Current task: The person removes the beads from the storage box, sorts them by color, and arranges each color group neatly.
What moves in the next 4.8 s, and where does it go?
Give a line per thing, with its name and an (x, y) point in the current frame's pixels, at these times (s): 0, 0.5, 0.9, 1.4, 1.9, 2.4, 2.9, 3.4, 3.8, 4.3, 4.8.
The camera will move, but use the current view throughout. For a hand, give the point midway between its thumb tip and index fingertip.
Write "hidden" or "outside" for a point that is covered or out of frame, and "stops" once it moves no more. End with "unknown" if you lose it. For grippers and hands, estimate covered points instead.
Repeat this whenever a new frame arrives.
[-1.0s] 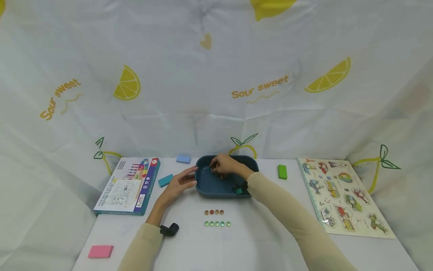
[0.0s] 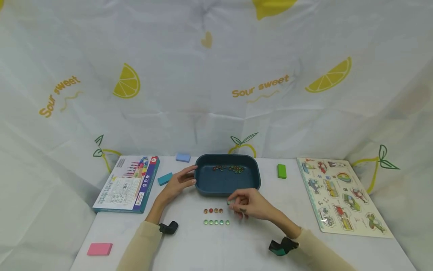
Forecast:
green glass bead: (229, 203) (234, 221) stops
red glass bead: hidden hidden hidden hidden hidden (215, 168) (223, 191) (228, 209) stops
right hand: (233, 206) (238, 225) (238, 223) (228, 167) (219, 169) (218, 169) (228, 195) (233, 213) (230, 214) (231, 207) (227, 162)

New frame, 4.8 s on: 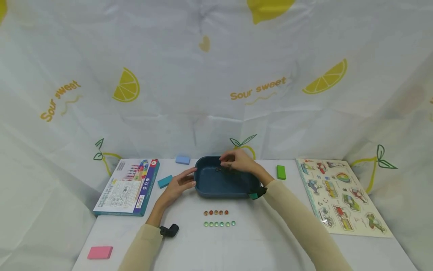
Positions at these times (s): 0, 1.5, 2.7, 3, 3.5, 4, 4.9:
amber glass bead: hidden (228, 179) (232, 212) stops
right hand: (226, 164) (233, 182) (235, 195) (225, 165) (219, 167) (217, 171) (227, 182)

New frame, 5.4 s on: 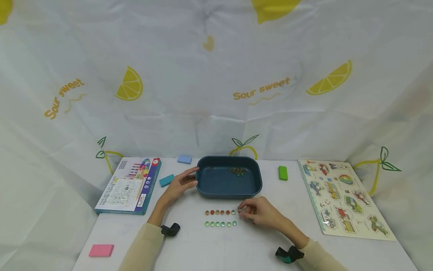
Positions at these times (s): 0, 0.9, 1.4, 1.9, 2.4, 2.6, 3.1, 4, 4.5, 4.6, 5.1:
right hand: (244, 215) (242, 207) (223, 171) (214, 171) (209, 182) (209, 183) (208, 183) (247, 210) (247, 216) (248, 216) (240, 185)

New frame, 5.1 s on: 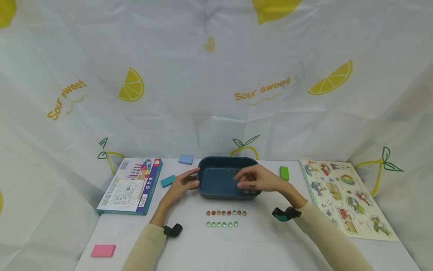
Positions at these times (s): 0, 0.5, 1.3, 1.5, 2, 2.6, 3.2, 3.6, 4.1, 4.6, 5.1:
amber glass bead: (214, 191) (214, 191) (213, 191) (213, 191) (231, 184) (255, 214) (252, 214) stops
right hand: (242, 185) (214, 182) (218, 193) (218, 192) (238, 188) (260, 215) (258, 216) (255, 190) (239, 168) (234, 169) (232, 172)

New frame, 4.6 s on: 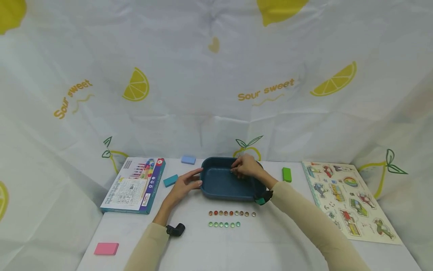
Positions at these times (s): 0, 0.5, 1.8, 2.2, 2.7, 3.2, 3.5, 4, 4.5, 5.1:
green glass bead: hidden hidden hidden (219, 174) (220, 172) (240, 187) (247, 217) (244, 223) stops
right hand: (236, 169) (234, 172) (223, 175) (222, 175) (223, 173) (244, 189) (253, 219) (248, 227) (248, 224) (249, 174)

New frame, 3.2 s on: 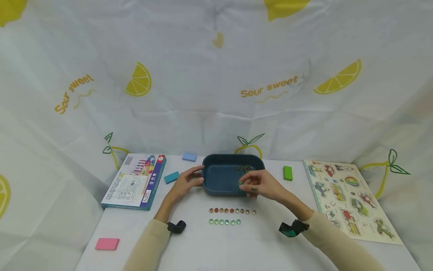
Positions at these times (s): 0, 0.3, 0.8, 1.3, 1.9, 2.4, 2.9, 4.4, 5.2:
green glass bead: (241, 185) (248, 215) (244, 221) stops
green glass bead: hidden hidden hidden hidden hidden hidden hidden (222, 174) (221, 166)
right hand: (245, 187) (254, 217) (249, 225) (249, 222) (250, 172) (247, 169) (250, 174) (227, 174) (226, 169)

